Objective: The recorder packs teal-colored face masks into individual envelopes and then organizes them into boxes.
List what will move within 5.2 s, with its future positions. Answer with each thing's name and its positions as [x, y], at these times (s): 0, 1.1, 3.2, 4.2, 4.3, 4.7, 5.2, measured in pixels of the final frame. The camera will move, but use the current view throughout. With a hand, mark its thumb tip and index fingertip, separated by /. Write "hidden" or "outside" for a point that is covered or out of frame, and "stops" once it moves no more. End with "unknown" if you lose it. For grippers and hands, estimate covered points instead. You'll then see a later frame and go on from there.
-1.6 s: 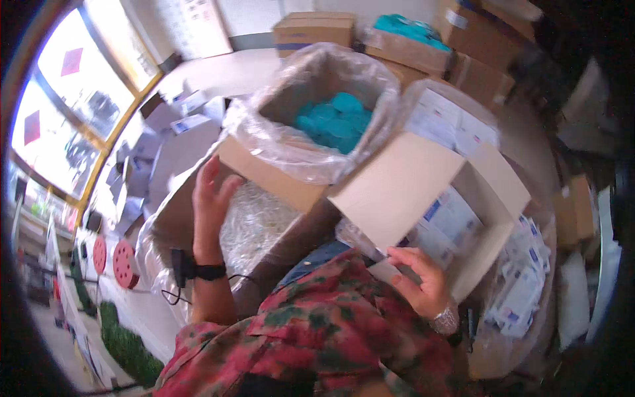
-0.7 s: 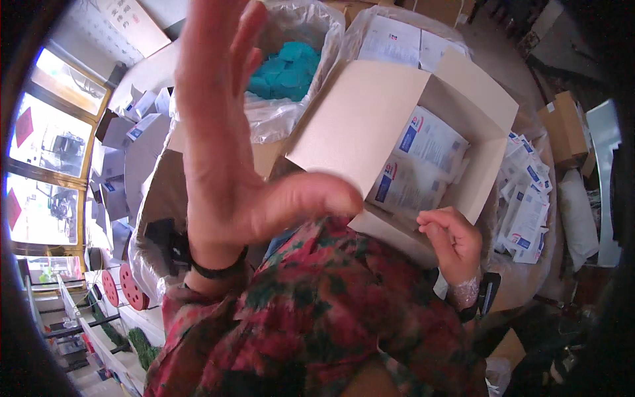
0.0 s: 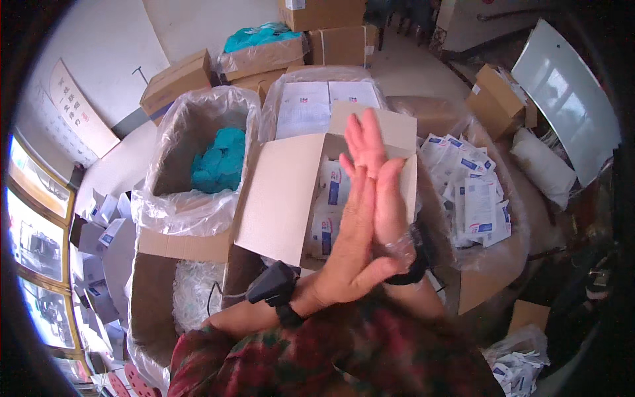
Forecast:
white printed mask pouch: [333, 185] hidden [353, 198] [347, 223] [341, 228] [347, 242] [342, 246]
left hand: [400, 266]/[371, 170] [324, 201]/[370, 180] [301, 180]/[287, 161] [325, 221]/[309, 178] [340, 233]/[325, 181] [339, 222]/[334, 211] [332, 209]/[326, 206]
right hand: [410, 165]/[360, 112] [325, 157]/[343, 93] [354, 176]/[344, 168] [361, 199]/[362, 194] [356, 207]/[356, 202] [349, 222]/[349, 212] [340, 221]/[347, 217]

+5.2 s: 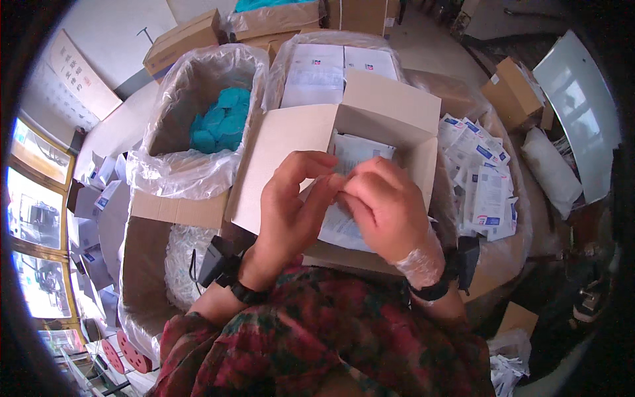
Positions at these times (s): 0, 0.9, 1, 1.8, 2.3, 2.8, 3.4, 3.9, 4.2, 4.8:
white printed mask pouch: [342, 222] [332, 225] [330, 223] [318, 184] [311, 173] [500, 152] hidden hidden hidden hidden
teal face mask: hidden [343, 205] [347, 208] [439, 202] [347, 221] stops
white printed mask pouch: [359, 152] [359, 152] [359, 152] [359, 152] [359, 152] [359, 152] [359, 152] [336, 165] [334, 162] [339, 160]
left hand: [336, 181]/[329, 177] [306, 154]/[302, 157] [317, 164]/[314, 165] [264, 144]/[264, 151] [281, 162]/[274, 159] [292, 154]/[290, 154] [310, 186]/[274, 127] [285, 161]/[281, 149] [302, 181]/[297, 152] [330, 183]/[311, 128]
right hand: [344, 196]/[353, 192] [367, 218]/[373, 215] [354, 208]/[360, 201] [493, 191]/[498, 176] [390, 195]/[407, 150] [518, 153]/[517, 143] [368, 155]/[365, 142] [357, 148]/[351, 137] [351, 148]/[353, 142] [358, 146]/[360, 140]

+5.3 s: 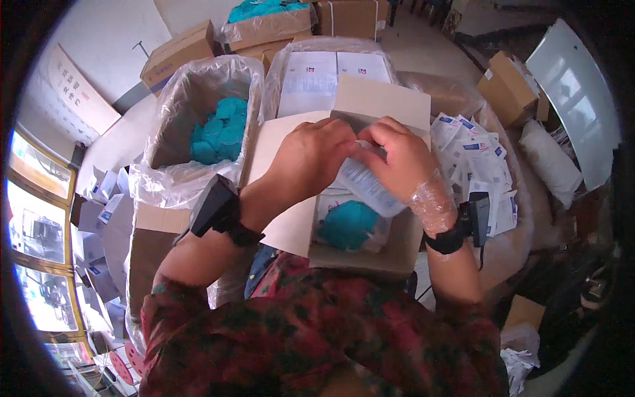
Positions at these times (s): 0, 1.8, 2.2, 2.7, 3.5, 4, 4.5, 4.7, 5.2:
white printed mask pouch: [369, 183] [398, 202] [392, 235] [442, 220] hidden hidden hidden hidden hidden
teal face mask: hidden hidden hidden [345, 148] [357, 217] stops
white printed mask pouch: hidden [367, 156] [367, 156] [367, 156] [367, 156] [360, 177] [374, 191] [372, 212] [364, 225]
left hand: [349, 148]/[347, 142] [345, 179]/[355, 162] [340, 210]/[363, 192] [305, 145]/[305, 144] [331, 179]/[328, 172] [337, 192]/[333, 186] [353, 150]/[351, 140] [356, 154]/[358, 159] [348, 143]/[347, 154]
right hand: [359, 147]/[367, 141] [411, 175]/[413, 170] [381, 195]/[386, 190] [462, 192]/[464, 181] [396, 148]/[393, 142] [355, 156]/[351, 145] [373, 158]/[379, 158] [376, 175]/[379, 172] [394, 249]/[403, 242]

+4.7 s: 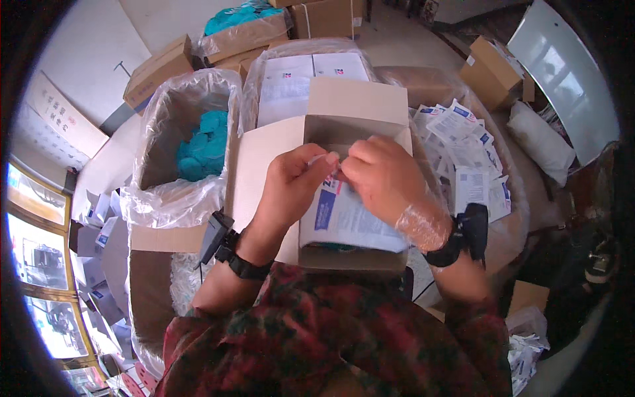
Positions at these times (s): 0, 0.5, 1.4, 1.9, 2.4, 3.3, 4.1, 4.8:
white printed mask pouch: [349, 218] [335, 232] [408, 242] [384, 248] [487, 170] [477, 155] [471, 150] [471, 150]
teal face mask: hidden [337, 213] [398, 227] [349, 194] [364, 193] [349, 225] stops
white printed mask pouch: [379, 252] [379, 252] [379, 252] [379, 252] [379, 252] [379, 252] [352, 207] [332, 176]
left hand: [330, 159]/[333, 164] [322, 149]/[323, 160] [368, 237]/[372, 216] [362, 229]/[372, 212] [322, 184]/[324, 179] [299, 206]/[297, 193] [306, 200]/[302, 184] [314, 201]/[309, 188]
right hand: [352, 179]/[355, 175] [369, 256]/[379, 248] [426, 184]/[424, 184] [375, 205]/[379, 200] [521, 166]/[513, 164] [495, 152]/[499, 133] [328, 199]/[324, 185] [335, 159]/[330, 147]

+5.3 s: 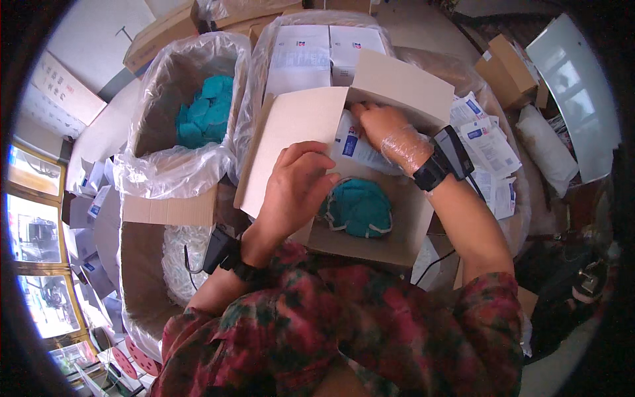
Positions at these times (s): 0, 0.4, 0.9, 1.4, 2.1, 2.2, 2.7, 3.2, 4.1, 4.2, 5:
white printed mask pouch: [359, 149] [366, 152] [386, 187] [388, 228] [428, 227] [407, 220] [503, 184] hidden hidden hidden hidden
teal face mask: hidden hidden hidden hidden [369, 198] [364, 191] [378, 179] [358, 206] stops
white printed mask pouch: hidden hidden [399, 142] [399, 142] [399, 142] [399, 142] [399, 142] [399, 142] [375, 162] [378, 164] [456, 231]
left hand: [330, 177]/[327, 166] [337, 159]/[332, 138] [363, 154]/[360, 151] [369, 156]/[365, 165] [356, 164]/[352, 147] [376, 211]/[385, 183] [356, 191]/[346, 182] [360, 207]/[363, 186] [353, 147]/[349, 124] [354, 146]/[350, 126] [353, 168]/[358, 145]
right hand: [363, 124]/[359, 112] [370, 132]/[372, 125] [375, 160]/[382, 155] [385, 190]/[389, 182] [420, 198]/[426, 193] [405, 193]/[410, 189] [537, 145]/[533, 145] [496, 98]/[492, 92] [376, 149]/[383, 141] [377, 151]/[385, 143] [450, 203]/[459, 199]

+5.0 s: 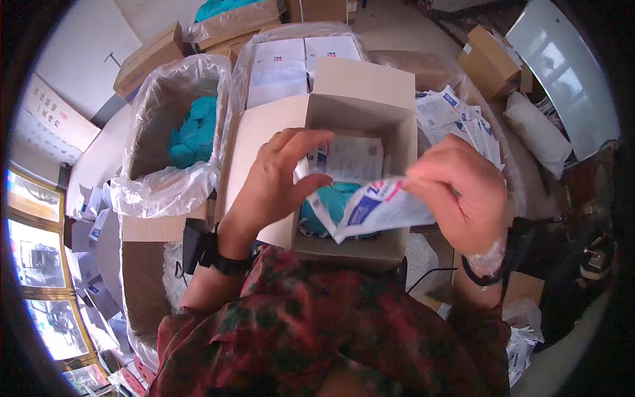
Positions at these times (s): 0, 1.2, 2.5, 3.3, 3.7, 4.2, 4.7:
teal face mask: [334, 201] [344, 189] [335, 200] [335, 200] [335, 200] [335, 200] hidden
white printed mask pouch: [347, 159] [347, 159] [340, 151] [331, 197] [385, 220] [428, 200] [497, 141]
teal face mask: hidden hidden hidden [371, 187] [362, 174] [352, 159] [367, 198]
left hand: [323, 171]/[324, 149] [329, 209]/[326, 192] [323, 141]/[312, 116] [288, 125]/[283, 135] [343, 210]/[358, 196] [312, 159]/[305, 155] [343, 198]/[347, 178]
right hand: [408, 190]/[417, 185] [467, 87]/[464, 83] [342, 143]/[348, 134] [384, 237]/[386, 229] [394, 175]/[397, 170] [463, 156]/[461, 159] [522, 129]/[527, 126]

